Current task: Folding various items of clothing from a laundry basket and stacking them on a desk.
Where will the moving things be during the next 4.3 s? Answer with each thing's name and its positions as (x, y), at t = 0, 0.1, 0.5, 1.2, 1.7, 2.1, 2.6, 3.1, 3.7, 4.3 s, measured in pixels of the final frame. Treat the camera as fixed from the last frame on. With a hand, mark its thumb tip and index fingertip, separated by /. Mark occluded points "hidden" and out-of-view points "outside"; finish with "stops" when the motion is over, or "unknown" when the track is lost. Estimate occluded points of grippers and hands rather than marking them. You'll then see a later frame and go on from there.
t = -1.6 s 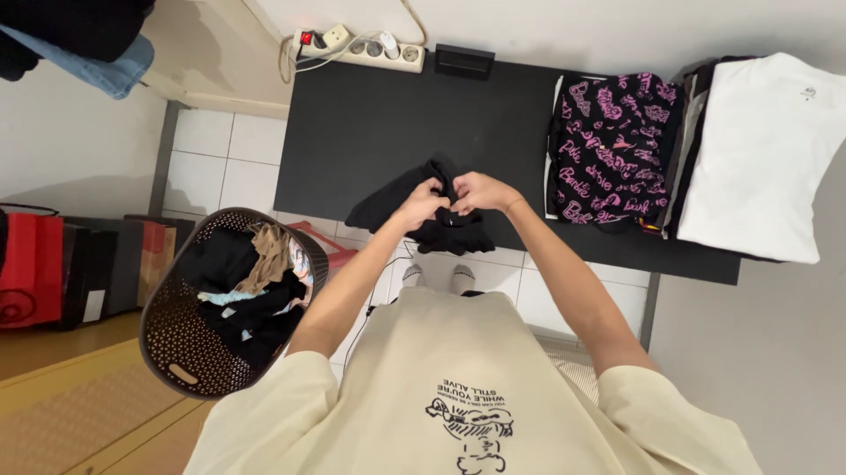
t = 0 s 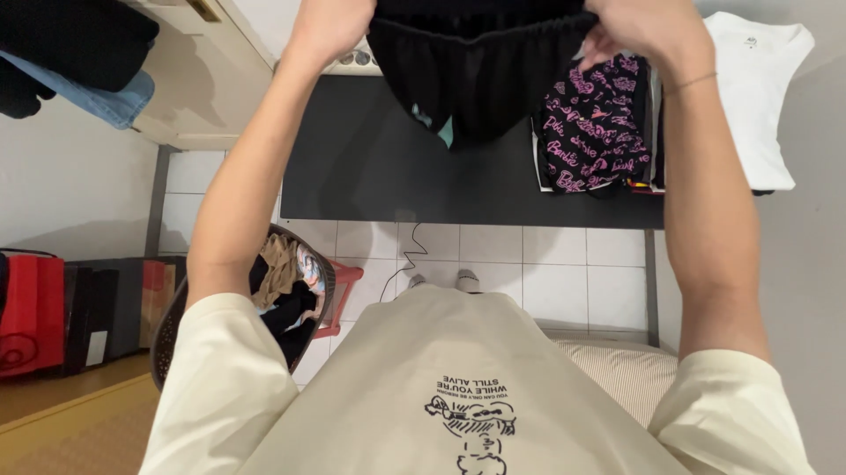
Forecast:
black shorts with mint accents: (473, 66) (477, 84) (486, 119) (476, 88) (459, 168) (458, 180) (456, 147) (457, 145) (477, 172) (613, 96)
left hand: outside/(363, 17) (371, 2)/(367, 22) (395, 5)/(395, 18) (408, 150)/(415, 136) (415, 260)/(412, 240) (403, 255)/(409, 243) (407, 126)/(398, 128) (408, 132)/(386, 135) (439, 135)/(436, 141) (614, 36)/(618, 6)
right hand: outside/(591, 31) (609, 10)/(606, 42) (614, 18)/(611, 45) (553, 155)/(548, 135) (510, 242)/(505, 231) (513, 255)/(510, 245) (513, 124)/(522, 126) (503, 134)/(523, 132) (513, 177)/(512, 171) (613, 146)/(619, 141)

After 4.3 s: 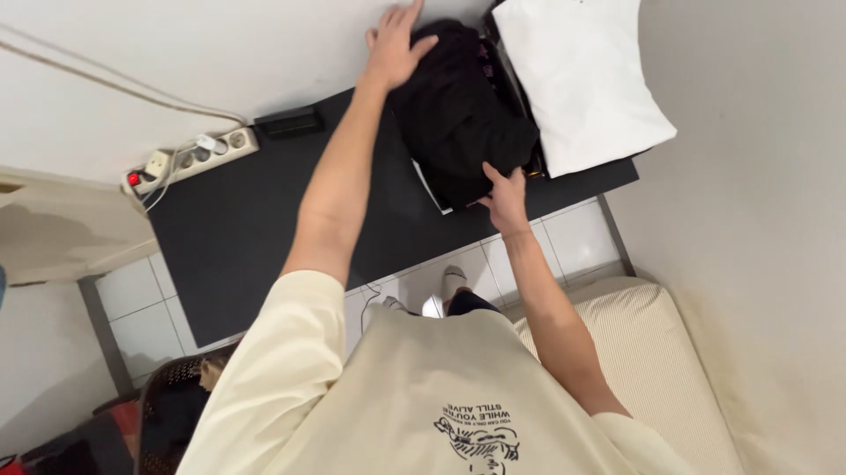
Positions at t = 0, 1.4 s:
black shorts with mint accents: (460, 113) (443, 128)
left hand: (433, 44)/(422, 9) (394, 187)/(367, 159)
right hand: (484, 165)/(491, 151) (420, 203)/(441, 167)

